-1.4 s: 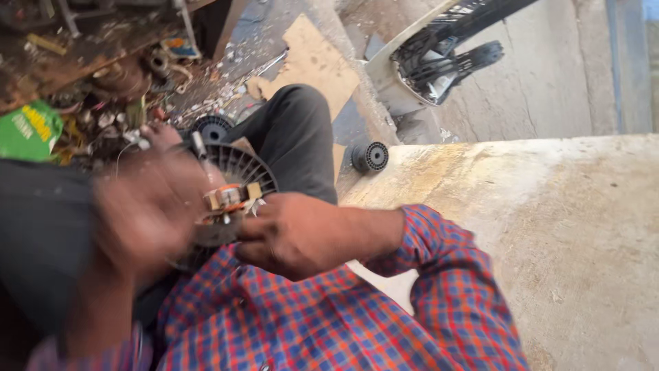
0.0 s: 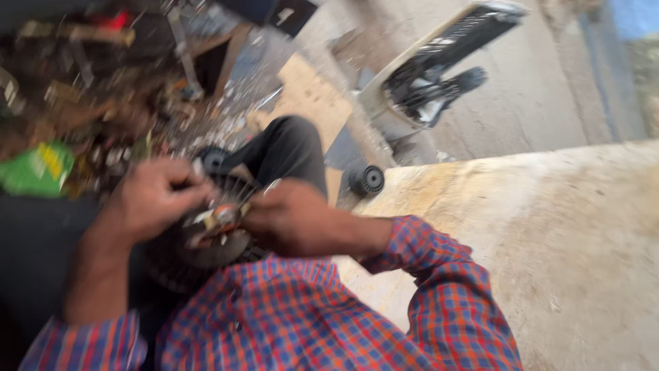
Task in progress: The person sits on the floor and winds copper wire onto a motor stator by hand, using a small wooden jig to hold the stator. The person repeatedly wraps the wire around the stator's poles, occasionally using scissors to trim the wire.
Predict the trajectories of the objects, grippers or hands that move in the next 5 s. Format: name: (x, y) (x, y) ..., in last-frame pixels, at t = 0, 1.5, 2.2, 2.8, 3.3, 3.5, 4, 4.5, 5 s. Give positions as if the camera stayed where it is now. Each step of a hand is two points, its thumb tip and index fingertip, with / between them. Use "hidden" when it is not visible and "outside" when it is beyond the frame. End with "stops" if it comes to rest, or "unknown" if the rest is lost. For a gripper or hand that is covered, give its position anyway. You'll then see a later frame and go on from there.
thin copper wire: hidden (234, 176) (228, 178) hidden hidden hidden hidden (219, 183) hidden
left hand: (210, 193)/(205, 187) (213, 235)/(205, 232) (231, 237)/(217, 231) (215, 232)/(204, 221) (213, 213)/(185, 179) (217, 175)/(204, 175) (212, 192)/(208, 184) (222, 236)/(210, 235) (218, 206)/(214, 198)
right hand: (255, 231)/(256, 219) (240, 145)/(239, 142) (223, 150)/(227, 147) (201, 151)/(203, 150) (200, 146)/(202, 143) (225, 129)/(225, 124) (260, 253)/(259, 246) (224, 168)/(223, 162) (264, 258)/(249, 256)

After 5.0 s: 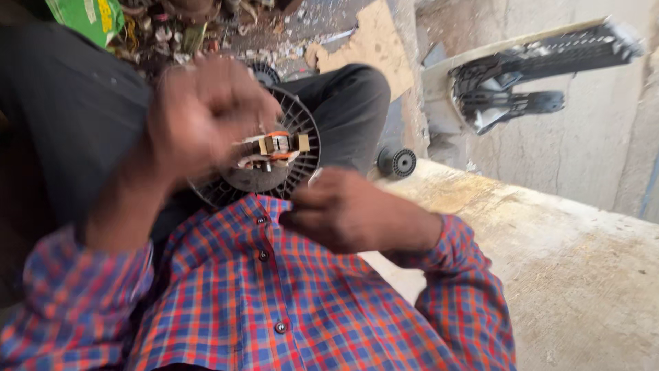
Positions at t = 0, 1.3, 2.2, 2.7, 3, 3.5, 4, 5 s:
thin copper wire: hidden (276, 129) hidden hidden (276, 107) (305, 102) (346, 95) (257, 116)
left hand: (275, 138)/(274, 127) (280, 175)/(287, 169) (272, 177)/(274, 164) (291, 126)/(289, 115) (262, 149)/(256, 147) (272, 179)/(276, 171) (282, 143)/(273, 136) (254, 118)/(244, 108)
right hand: (300, 209)/(285, 201) (310, 154)/(303, 136) (288, 156)/(279, 148) (307, 205)/(311, 197) (294, 87)/(292, 78) (311, 196)/(297, 180) (395, 84)/(408, 80) (278, 122)/(267, 119)

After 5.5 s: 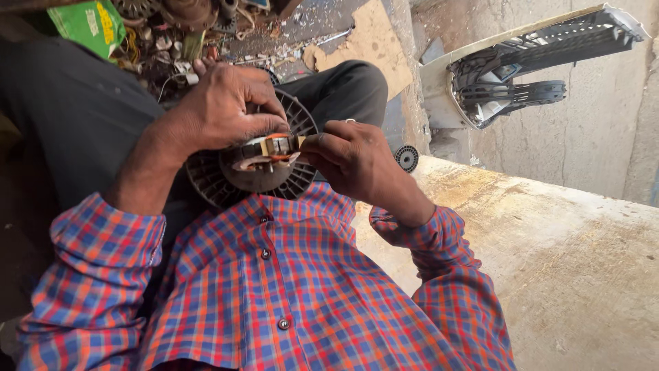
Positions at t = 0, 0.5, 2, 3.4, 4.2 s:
thin copper wire: (295, 146) (265, 118) hidden hidden hidden
left hand: (279, 128)/(274, 118) (263, 178)/(262, 172) (294, 126)/(280, 115) (282, 181)/(282, 171) (273, 153)/(273, 143)
right hand: (313, 162)/(313, 150) (271, 111)/(274, 103) (320, 107)/(318, 100) (303, 177)/(297, 167) (289, 217)/(280, 208)

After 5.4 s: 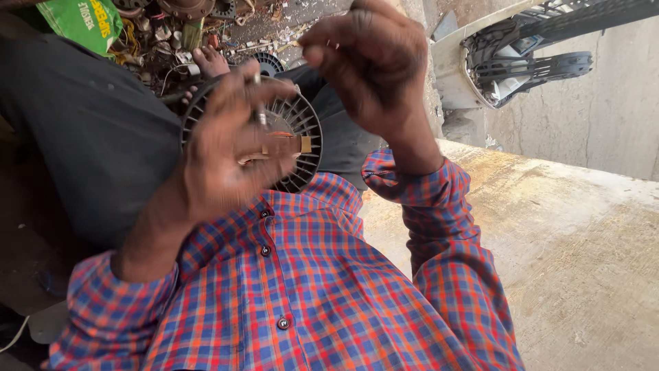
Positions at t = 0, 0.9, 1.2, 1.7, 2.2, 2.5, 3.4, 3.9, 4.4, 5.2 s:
large black ribbed plastic spool: (253, 138) (253, 138) (253, 138) (253, 138) (253, 138) (253, 138) (253, 138) (253, 138) (262, 155) (275, 154)
thin copper wire: (288, 44) (259, 77) (265, 79) (262, 87) (257, 96) (285, 118) hidden hidden hidden hidden
left hand: (285, 161)/(284, 143) (255, 144)/(248, 126) (256, 141)/(252, 112) (258, 143)/(253, 114) (261, 105)/(251, 96) (276, 108)/(269, 103) (273, 162)/(269, 152) (198, 121)/(156, 80) (290, 105)/(281, 76) (293, 107)/(286, 82)
right hand: (313, 56)/(317, 51) (271, 32)/(273, 32) (272, 52)/(275, 49) (266, 105)/(242, 99) (265, 88)/(261, 79) (300, 128)/(301, 119) (266, 152)/(258, 137) (286, 71)/(285, 32) (361, 180)/(374, 168) (363, 201)/(374, 195)

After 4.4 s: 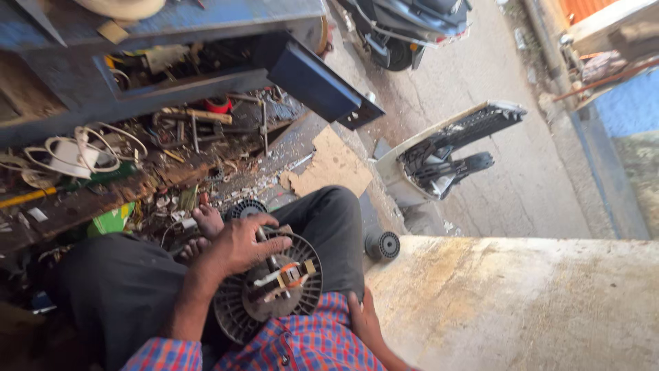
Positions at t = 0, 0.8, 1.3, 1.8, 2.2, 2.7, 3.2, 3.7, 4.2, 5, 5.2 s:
motor stator with metal shaft: (280, 278) (290, 282) (295, 282) (294, 280) (289, 276) (277, 274) (276, 276) (277, 278) stops
left hand: (290, 243)/(276, 222) (291, 244)/(281, 226) (293, 244)/(282, 226) (292, 241)/(280, 224) (290, 239)/(276, 221) (286, 235)/(275, 215) (295, 227)/(268, 207) (297, 224)/(265, 208) (292, 222)/(266, 208) (275, 214)/(265, 210) (275, 214)/(265, 210)
right hand: (352, 292)/(360, 278) (358, 312)/(367, 304) unknown

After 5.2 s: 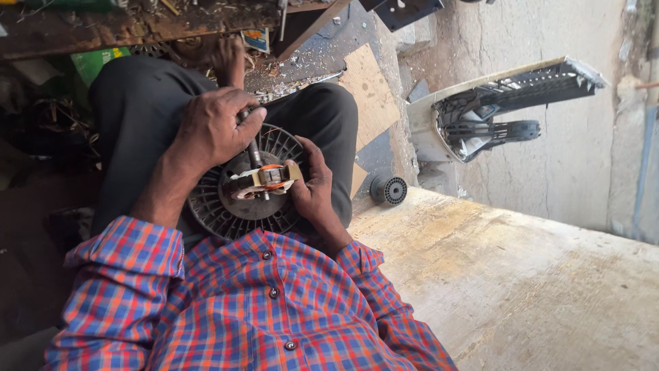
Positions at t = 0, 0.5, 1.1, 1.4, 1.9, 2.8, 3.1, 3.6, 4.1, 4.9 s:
thin copper wire: hidden hidden hidden hidden (275, 165) (279, 148) (278, 172) (279, 147) (278, 139) (279, 152)
left hand: (275, 105)/(264, 98) (264, 112)/(258, 105) (271, 109)/(261, 105) (273, 101)/(261, 89) (269, 187)/(260, 166) (284, 137)/(269, 129) (276, 150)/(269, 139) (276, 188)/(267, 179) (269, 200)/(261, 197) (261, 179)/(254, 173)
right hand: (289, 163)/(295, 139) (282, 168)/(291, 144) (285, 167)/(292, 143) (290, 164)/(297, 139) (281, 185)/(298, 165) (290, 129)/(299, 121) (299, 235)/(288, 226) (291, 128)/(297, 125) (291, 110)/(294, 110) (285, 136)/(288, 128)

